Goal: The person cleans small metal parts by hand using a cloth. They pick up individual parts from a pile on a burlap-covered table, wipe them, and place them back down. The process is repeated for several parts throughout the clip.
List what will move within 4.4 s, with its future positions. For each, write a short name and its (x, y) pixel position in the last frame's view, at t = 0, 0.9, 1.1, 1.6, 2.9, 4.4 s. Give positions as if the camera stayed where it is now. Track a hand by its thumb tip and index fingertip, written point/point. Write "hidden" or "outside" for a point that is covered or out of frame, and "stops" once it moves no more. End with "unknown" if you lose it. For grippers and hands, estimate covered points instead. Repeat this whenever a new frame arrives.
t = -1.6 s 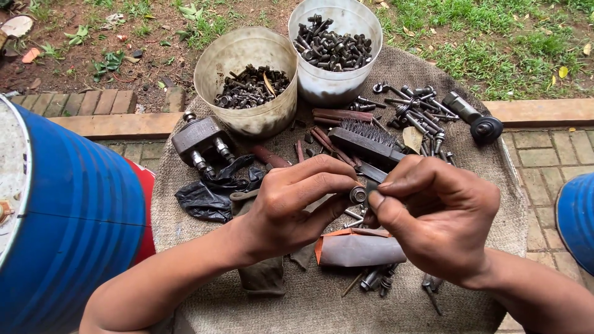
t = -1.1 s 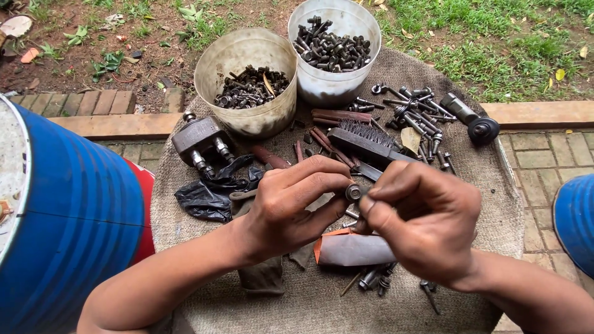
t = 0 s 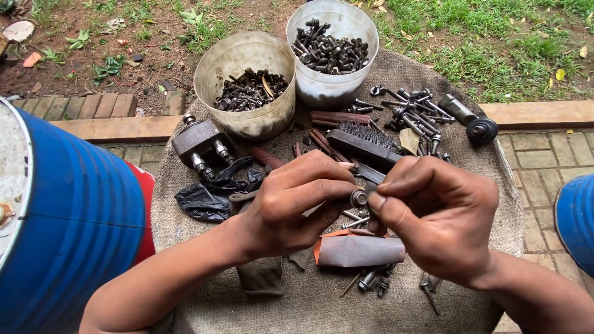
metal bolt with round flanged head: (359, 198) (355, 189) (352, 187) (347, 182) (355, 197) (344, 177)
small dark scrap of sandpaper: (370, 188) (366, 191) (362, 189) (355, 177) (368, 196) (347, 193)
left hand: (349, 204)/(357, 190) (345, 195)/(346, 183) (341, 190)/(343, 180) (337, 183)/(336, 173) (345, 199)/(354, 189) (326, 189)/(334, 173)
right hand: (371, 197)/(388, 202) (362, 200)/(379, 206) (358, 197)/(373, 204) (357, 185)/(361, 184) (365, 206)/(388, 204) (350, 192)/(369, 180)

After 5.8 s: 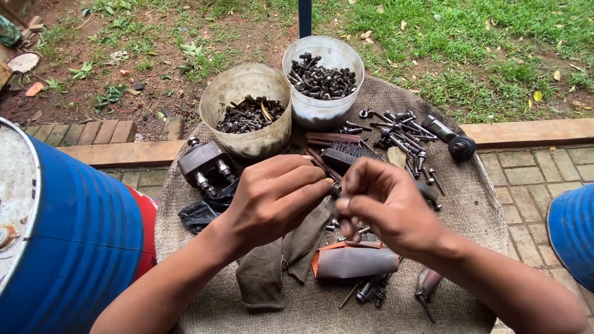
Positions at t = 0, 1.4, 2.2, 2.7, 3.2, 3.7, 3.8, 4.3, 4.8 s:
metal bolt with round flanged head: (335, 189) (330, 188) (334, 194) (332, 186) (326, 183) (327, 181) (327, 179) (327, 179) (330, 191)
small dark scrap of sandpaper: (341, 197) (335, 194) (354, 192) (349, 191) (344, 190) (339, 188) (338, 185) (337, 181) (340, 188)
right hand: (337, 204)/(351, 193) (334, 204)/(335, 189) (358, 190)/(358, 190) (363, 190)/(354, 194) (356, 181)/(349, 194) (344, 192)/(337, 189) (345, 194)/(338, 182) (346, 184)/(339, 177) (345, 192)/(337, 181)

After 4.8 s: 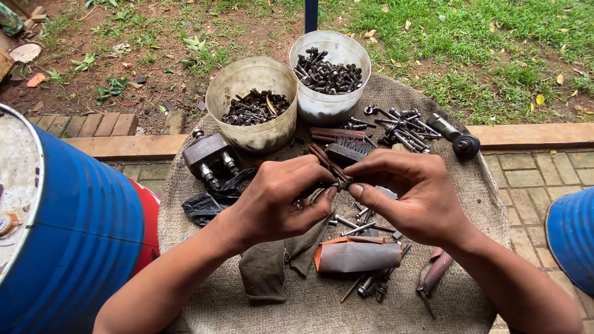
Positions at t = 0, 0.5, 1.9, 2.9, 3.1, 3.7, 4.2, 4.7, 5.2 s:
metal bolt with round flanged head: (338, 185) (338, 187) (337, 171) (342, 184) stops
small dark scrap of sandpaper: (347, 182) (347, 182) (351, 181) (356, 198) (357, 198) (358, 201) (359, 201) (355, 205) (358, 198)
left hand: (336, 188)/(336, 188) (324, 192)/(331, 187) (340, 180)/(345, 172) (346, 192)/(353, 185) stops
right hand: (352, 187)/(345, 175) (347, 194)/(354, 172) (354, 189)/(354, 181) (357, 201)/(390, 199) (359, 199)/(390, 194) (360, 201)/(399, 200) (361, 203)/(402, 199) (357, 207)/(400, 204) (361, 199)/(406, 197)

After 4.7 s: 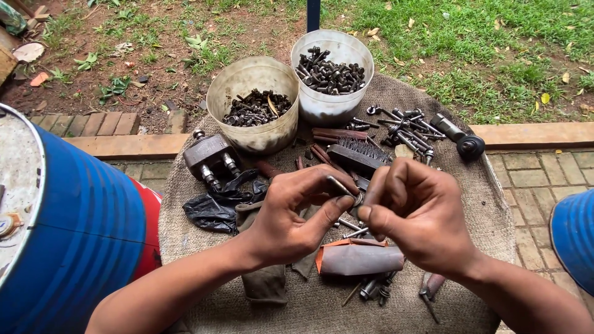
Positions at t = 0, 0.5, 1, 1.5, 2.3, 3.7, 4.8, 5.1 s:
small dark scrap of sandpaper: (357, 210) (360, 202) (358, 206) (370, 198) (361, 201) stops
left hand: (352, 200)/(356, 194) (351, 197)/(355, 192) (351, 200)/(355, 195) (350, 201)/(356, 195) (352, 199)/(352, 205) stops
right hand: (359, 212)/(403, 208) (363, 203)/(409, 201) (363, 208)/(405, 207) (375, 197)/(418, 200) (361, 203)/(405, 206) stops

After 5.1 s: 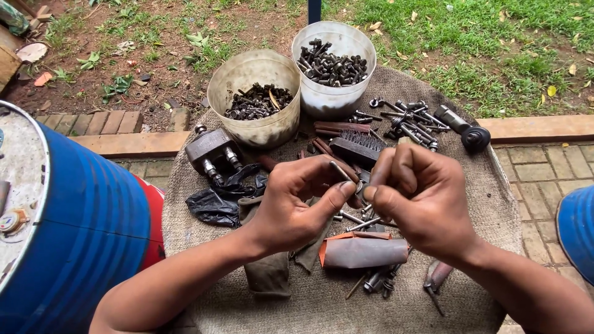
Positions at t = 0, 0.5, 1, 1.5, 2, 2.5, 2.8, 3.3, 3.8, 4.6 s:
small dark scrap of sandpaper: (363, 192) (364, 186) (363, 187) (365, 187) (364, 192) (378, 166) (370, 192) (365, 190) (362, 198) (366, 184)
left hand: (356, 187)/(356, 196) (356, 183)/(358, 190) (354, 183)/(356, 187) (355, 184)/(360, 185) (355, 187)/(360, 186) (354, 190)/(362, 191) (353, 185)/(356, 188) (356, 188)/(362, 184) (354, 189)/(359, 184) (343, 173)/(343, 183)
right hand: (365, 190)/(411, 191) (367, 185)/(412, 188) (366, 186)/(411, 187) (366, 185)/(416, 187) (368, 190)/(417, 193) (381, 163)/(430, 173) (376, 192)/(422, 190) (368, 191)/(413, 192) (367, 196)/(414, 200) (367, 190)/(392, 191)

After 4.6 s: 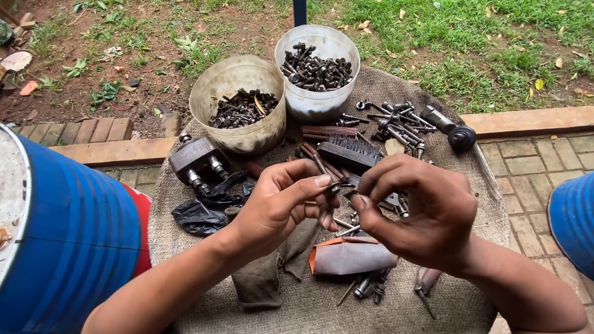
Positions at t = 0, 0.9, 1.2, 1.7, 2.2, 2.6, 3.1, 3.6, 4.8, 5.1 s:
metal bolt with round flanged head: (327, 176) (329, 177) (327, 177) (318, 183) (327, 201) (329, 200) (328, 197) (328, 197) (333, 191) (341, 196)
small dark scrap of sandpaper: (350, 193) (348, 190) (354, 186) (345, 192) (348, 207) (346, 213) (347, 202) (347, 185) (344, 190) (351, 190)
left hand: (328, 182)/(328, 191) (334, 184)/(332, 197) (330, 182)/(331, 191) (332, 190)/(325, 188) (339, 205)/(330, 204) (340, 205)/(330, 204) (341, 202)/(328, 200) (341, 205)/(340, 192) (329, 196)/(340, 182) (338, 203)/(341, 190)
right hand: (351, 198)/(376, 199) (348, 193)/(364, 201) (353, 188)/(371, 190) (350, 196)/(356, 188) (346, 210)/(361, 203) (341, 214)/(370, 207) (347, 204)/(381, 200) (352, 187)/(344, 175) (348, 196)/(347, 187) (351, 195)/(360, 190)

